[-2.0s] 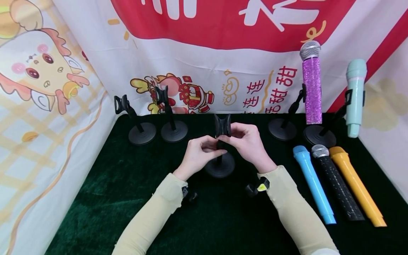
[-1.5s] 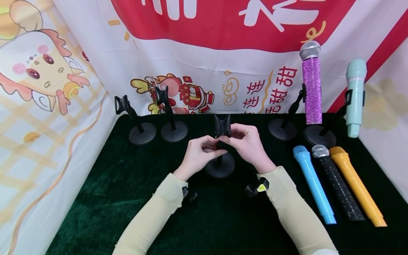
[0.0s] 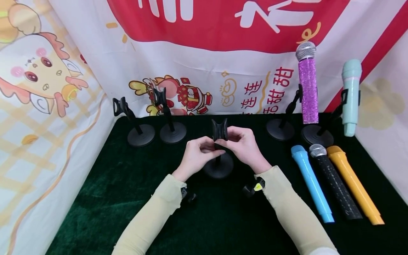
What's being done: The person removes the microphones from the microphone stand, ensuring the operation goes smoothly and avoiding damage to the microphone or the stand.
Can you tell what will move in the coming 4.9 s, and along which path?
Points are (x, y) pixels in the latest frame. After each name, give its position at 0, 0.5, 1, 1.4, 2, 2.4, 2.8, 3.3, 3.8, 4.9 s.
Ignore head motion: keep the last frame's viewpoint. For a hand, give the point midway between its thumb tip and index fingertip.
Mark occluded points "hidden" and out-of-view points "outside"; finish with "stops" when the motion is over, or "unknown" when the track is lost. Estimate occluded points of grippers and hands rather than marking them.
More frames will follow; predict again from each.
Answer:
black microphone stand: (219, 149) (219, 150) (219, 149) (219, 149) (218, 144) (212, 125) (204, 115) (200, 114) stops
black microphone stand: (288, 115) (288, 115) (288, 115) (288, 115) (288, 115) (288, 115) (289, 114) (289, 115) (289, 115) (270, 119)
purple glitter microphone: (308, 84) (308, 84) (308, 84) (308, 84) (308, 84) (308, 84) (309, 83) (308, 84) (308, 84) (292, 87)
left hand: (217, 147) (217, 147) (218, 147) (217, 147) (217, 140) (211, 122) (203, 109) (198, 109) (198, 109) (192, 118)
right hand: (214, 137) (214, 137) (224, 138) (242, 134) (277, 120) (290, 112) (290, 107) (290, 105) (289, 105) (271, 116)

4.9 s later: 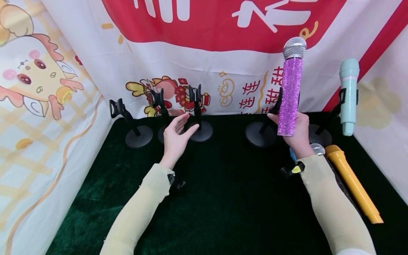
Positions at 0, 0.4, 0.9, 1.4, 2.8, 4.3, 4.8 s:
black microphone stand: (269, 120) (251, 130) (223, 148) (209, 150) stops
purple glitter microphone: (291, 87) (272, 94) (235, 118) (215, 126) (209, 124) (209, 121) (210, 116)
left hand: (190, 119) (204, 131) (210, 142) (206, 147) stops
right hand: (270, 116) (253, 126) (225, 140) (210, 144) (227, 112) (206, 107) (206, 101)

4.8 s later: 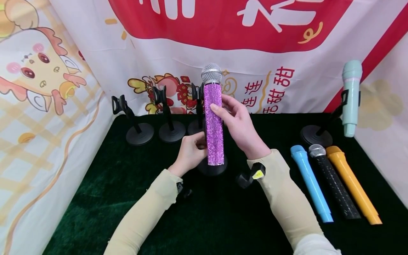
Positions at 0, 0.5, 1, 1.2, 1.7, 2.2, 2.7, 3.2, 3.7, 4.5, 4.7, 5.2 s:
purple glitter microphone: (214, 115) (213, 109) (213, 105) (214, 106) (213, 106) (213, 105) (213, 106) (212, 105) (211, 102) (212, 96) (212, 95) (212, 91)
right hand: (210, 100) (210, 93) (209, 90) (210, 92) (214, 102) (210, 108) (210, 109) (210, 107) (209, 104) (210, 96) (210, 94) (210, 91)

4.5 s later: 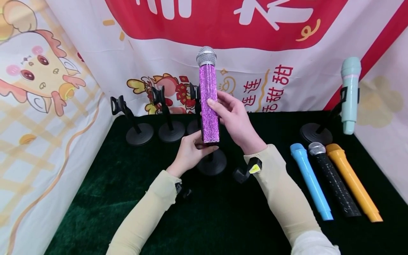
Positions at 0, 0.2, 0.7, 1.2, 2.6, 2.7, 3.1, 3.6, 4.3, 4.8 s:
purple glitter microphone: (208, 95) (208, 94) (209, 90) (209, 92) (210, 91) (210, 90) (210, 88) (210, 85) (210, 80) (211, 78)
right hand: (207, 95) (207, 94) (207, 90) (208, 93) (209, 102) (209, 102) (208, 100) (208, 95) (209, 90) (209, 87)

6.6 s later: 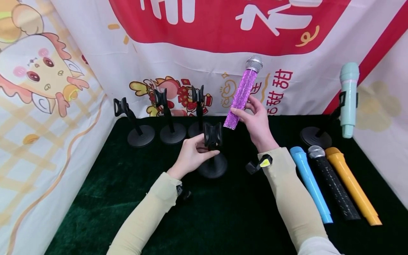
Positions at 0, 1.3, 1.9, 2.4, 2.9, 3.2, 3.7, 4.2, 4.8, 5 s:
purple glitter microphone: (243, 92) (248, 116) (255, 129) (261, 140) (266, 149) (269, 156) (276, 167) (284, 175) stops
right hand: (234, 100) (245, 124) (254, 137) (261, 147) (268, 157) (272, 164) (280, 175) (287, 183) stops

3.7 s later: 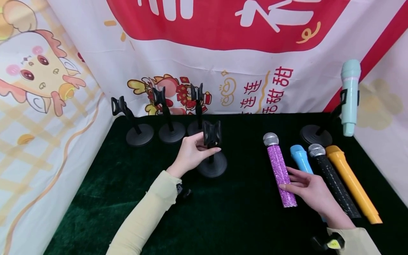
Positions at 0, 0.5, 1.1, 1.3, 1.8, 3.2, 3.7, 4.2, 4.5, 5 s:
purple glitter microphone: (279, 170) (288, 179) (289, 181) (289, 181) (282, 169) stops
right hand: (280, 174) (288, 183) (287, 185) (286, 185) (286, 183) (237, 131) (215, 126) (208, 127) stops

